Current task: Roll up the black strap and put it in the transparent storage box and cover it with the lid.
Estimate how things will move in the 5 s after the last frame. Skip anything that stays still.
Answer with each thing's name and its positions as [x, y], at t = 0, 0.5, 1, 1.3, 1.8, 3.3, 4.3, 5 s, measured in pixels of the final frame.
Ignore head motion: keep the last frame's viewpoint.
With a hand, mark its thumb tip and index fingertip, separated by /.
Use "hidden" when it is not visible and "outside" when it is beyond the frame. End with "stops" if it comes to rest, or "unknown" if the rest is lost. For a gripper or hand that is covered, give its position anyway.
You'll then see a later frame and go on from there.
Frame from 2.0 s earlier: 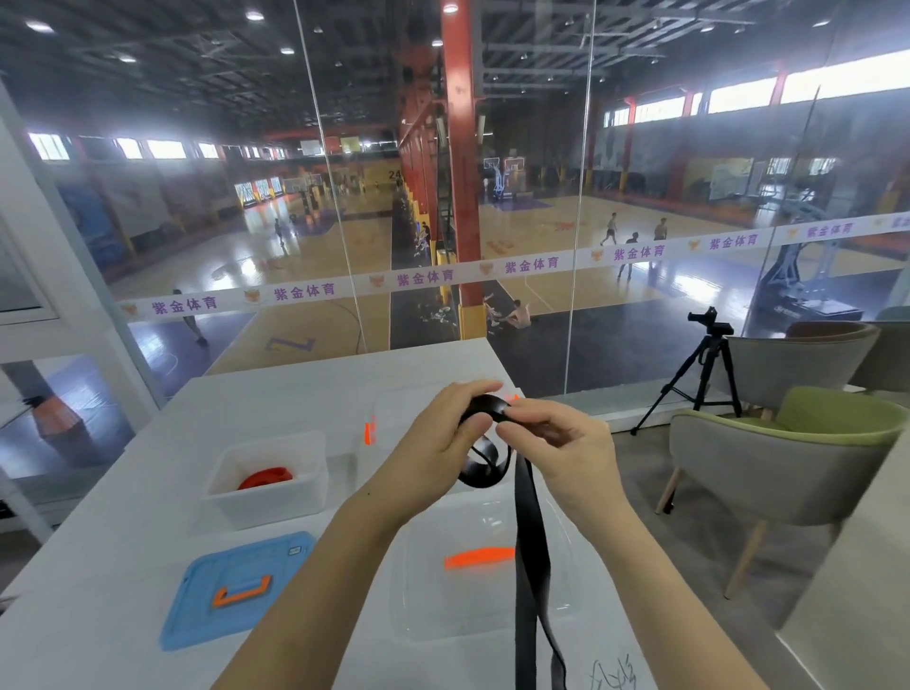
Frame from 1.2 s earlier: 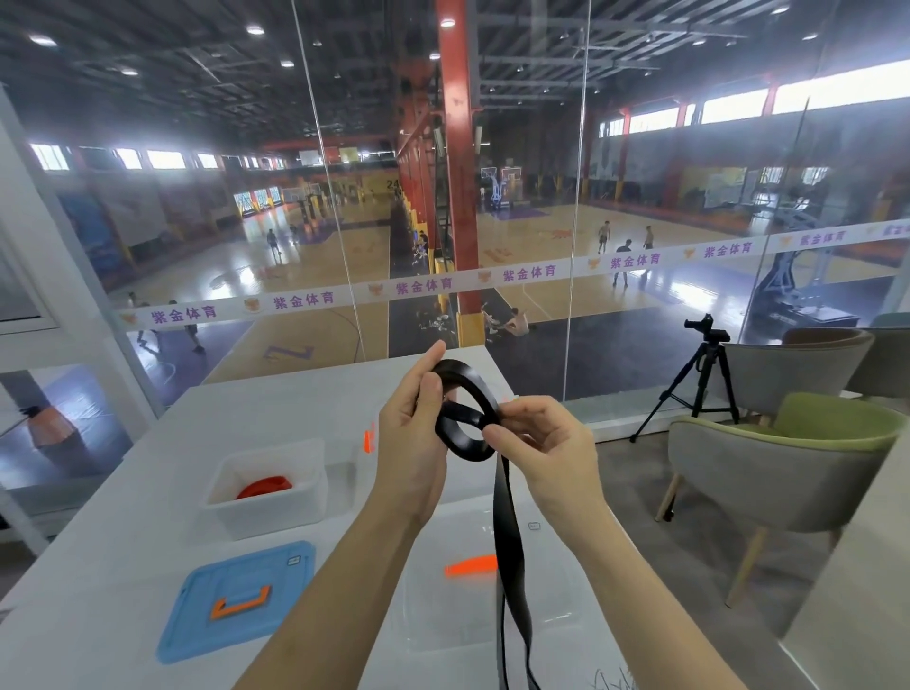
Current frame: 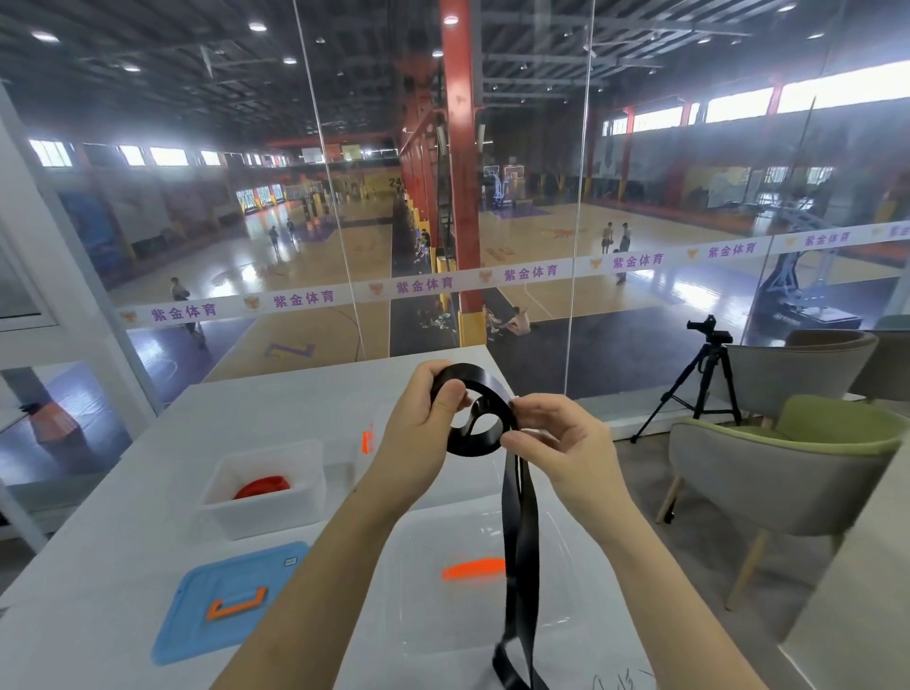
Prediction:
black strap: [491, 427] [500, 436] [502, 451] [500, 467] [505, 466] [516, 479] [502, 461] [504, 454]
left hand: [450, 377]/[465, 370] [458, 398]/[475, 374] [455, 395]/[477, 385] [478, 420]/[485, 402] [468, 430]/[490, 409] [503, 436]/[520, 416] [464, 409]/[477, 398] [462, 413]/[480, 396]
right hand: [504, 436]/[511, 405] [518, 424]/[524, 401] [506, 450]/[517, 424] [507, 444]/[512, 422] [522, 452]/[529, 434] [522, 462]/[533, 440] [509, 463]/[522, 429] [517, 469]/[526, 432]

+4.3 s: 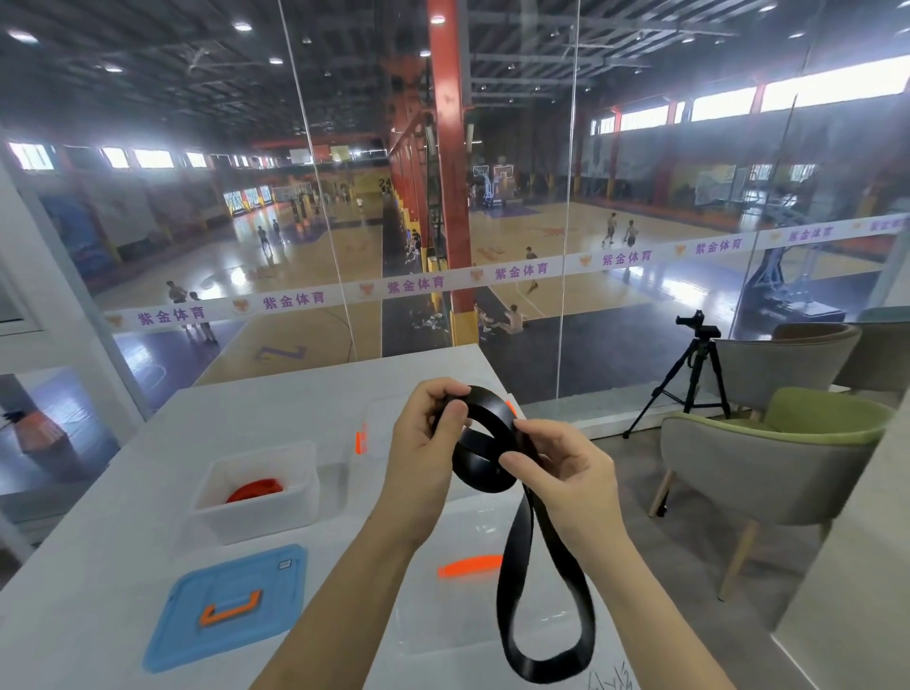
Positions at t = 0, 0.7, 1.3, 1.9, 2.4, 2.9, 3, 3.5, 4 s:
black strap: [495, 455] [497, 448] [502, 453] [505, 457] [509, 478] [499, 455] [500, 460] [498, 476] [476, 432]
left hand: [456, 405]/[469, 393] [455, 409]/[472, 391] [457, 409]/[477, 403] [468, 412]/[482, 402] [490, 436]/[506, 401] [460, 425]/[477, 399] [475, 432]/[480, 412] [476, 448]/[489, 439] [424, 405]/[438, 392]
right hand: [502, 458]/[514, 423] [510, 463]/[518, 426] [513, 466]/[525, 425] [523, 459]/[530, 424] [525, 464]/[530, 440] [523, 466]/[529, 428] [519, 470]/[522, 430] [510, 478]/[511, 440] [562, 464]/[550, 452]

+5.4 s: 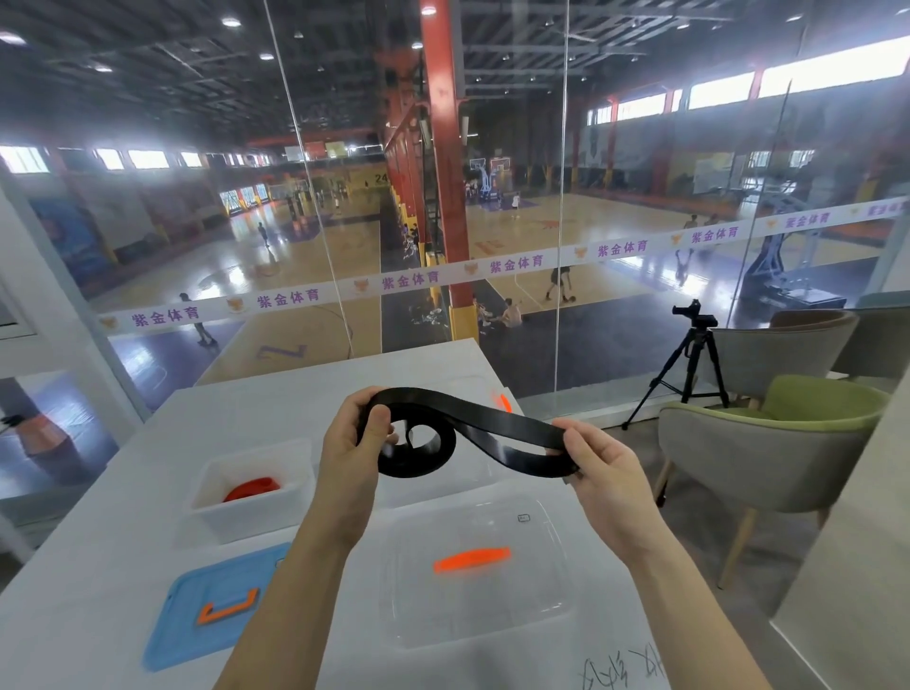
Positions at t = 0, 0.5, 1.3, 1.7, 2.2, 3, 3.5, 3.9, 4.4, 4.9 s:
black strap: [444, 427] [471, 462] [484, 465] [476, 443] [479, 467] [373, 444] [349, 433] [373, 411] [396, 402] [399, 441]
left hand: [378, 405]/[395, 395] [446, 426]/[454, 413] [460, 426]/[473, 416] [435, 397]/[446, 395] [444, 425]/[456, 402] [327, 414]/[359, 416] [311, 417]/[337, 420] [340, 406]/[358, 405] [366, 410]/[367, 408] [379, 428]/[356, 413]
right hand: [569, 437]/[553, 425] [517, 439]/[514, 418] [511, 460]/[517, 439] [510, 454]/[515, 429] [509, 451]/[511, 435] [416, 446]/[417, 425] [381, 445]/[387, 420] [391, 417]/[398, 398] [411, 399]/[412, 401] [412, 435]/[415, 436]

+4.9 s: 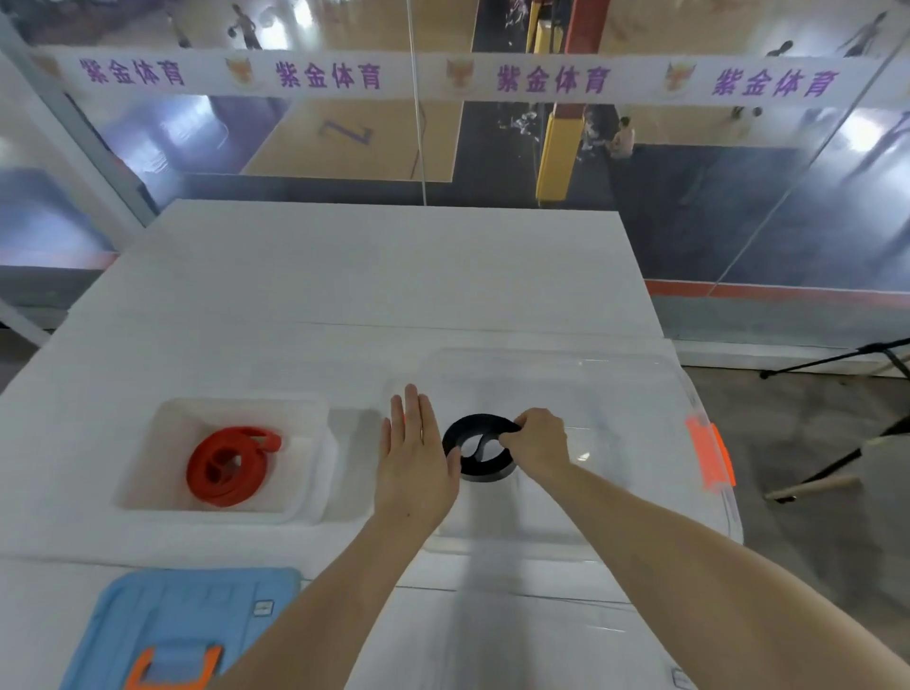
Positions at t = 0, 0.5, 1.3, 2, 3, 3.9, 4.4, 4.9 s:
transparent lid with orange handle: [555, 654] [555, 654] [555, 654] [555, 654] outside [560, 448] stops
left hand: [452, 443]/[413, 395] [456, 448]/[418, 395] [454, 451]/[422, 391] outside outside [443, 432]/[419, 415] [473, 462]/[417, 418] [481, 479]/[414, 423]
right hand: [507, 442]/[511, 442] [503, 441]/[500, 442] [498, 440]/[509, 415] outside outside [694, 470]/[705, 446] [649, 479]/[687, 435] [649, 480]/[685, 435]

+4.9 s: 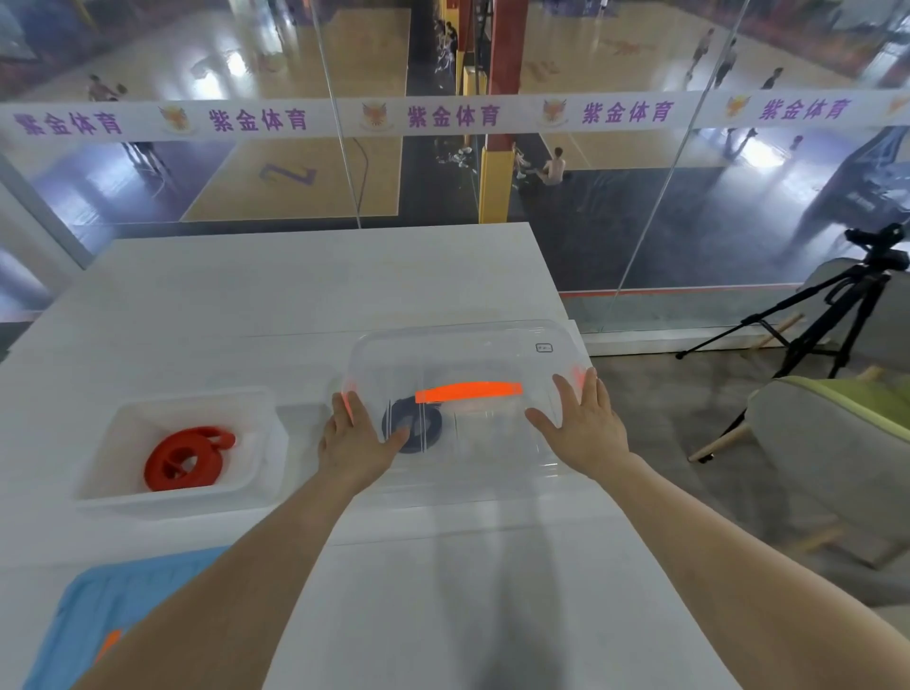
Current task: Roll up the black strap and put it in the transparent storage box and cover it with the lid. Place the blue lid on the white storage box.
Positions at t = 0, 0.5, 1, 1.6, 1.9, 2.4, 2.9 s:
blue lid with orange handle: [114, 612] [114, 612] [114, 612] [131, 637] [73, 602] [121, 438] [162, 444]
left hand: [404, 426]/[346, 391] [356, 474]/[331, 424] [123, 612]/[115, 565] [73, 651]/[72, 612] outside [55, 457]/[45, 427] [111, 472]/[99, 444]
right hand: [531, 406]/[560, 374] [447, 441]/[459, 406] [204, 592]/[227, 552] [191, 644]/[224, 601] [158, 632]/[183, 587] [196, 437]/[217, 414] [200, 463]/[231, 434]

